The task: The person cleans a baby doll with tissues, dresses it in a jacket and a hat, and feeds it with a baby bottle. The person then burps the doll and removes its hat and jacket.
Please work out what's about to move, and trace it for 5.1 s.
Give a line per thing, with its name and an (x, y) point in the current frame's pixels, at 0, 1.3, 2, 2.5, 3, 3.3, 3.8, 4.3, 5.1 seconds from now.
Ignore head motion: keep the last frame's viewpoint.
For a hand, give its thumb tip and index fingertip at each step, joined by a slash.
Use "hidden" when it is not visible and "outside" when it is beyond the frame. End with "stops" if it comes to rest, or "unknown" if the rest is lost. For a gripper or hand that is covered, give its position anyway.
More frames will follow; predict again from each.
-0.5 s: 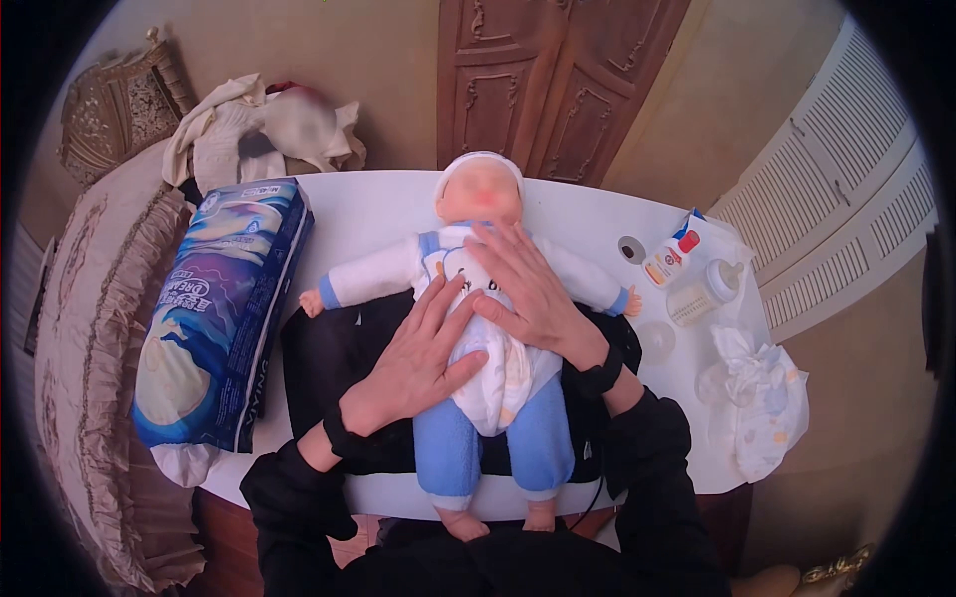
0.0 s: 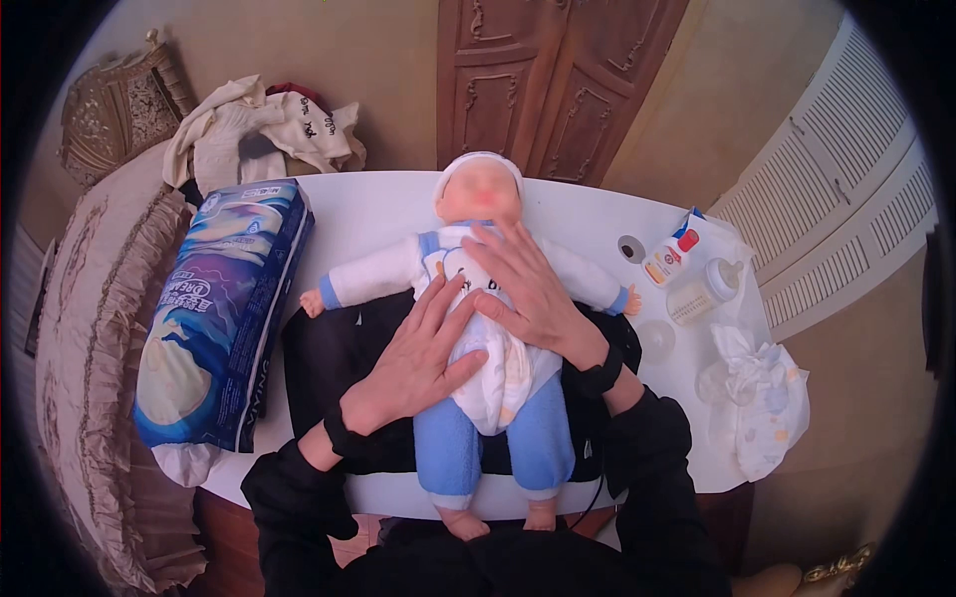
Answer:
blue baby hat with white brim: (480, 157) (480, 157) (485, 154) hidden hidden hidden hidden (526, 170) (557, 136)
left hand: (480, 357)/(473, 295) (481, 356)/(473, 296) (461, 160)/(465, 161) (446, 159)/(458, 181) (453, 162)/(452, 184) (447, 161)/(454, 188) (444, 157)/(459, 185) (444, 154)/(462, 181) (446, 164)/(461, 191)
right hand: (478, 299)/(472, 244) (479, 297)/(473, 250) (521, 144)/(497, 161) (516, 152)/(493, 169) (517, 157)/(498, 179) (517, 163)/(501, 182) (520, 172)/(504, 182) (547, 157)/(533, 157) (592, 123)/(595, 100)

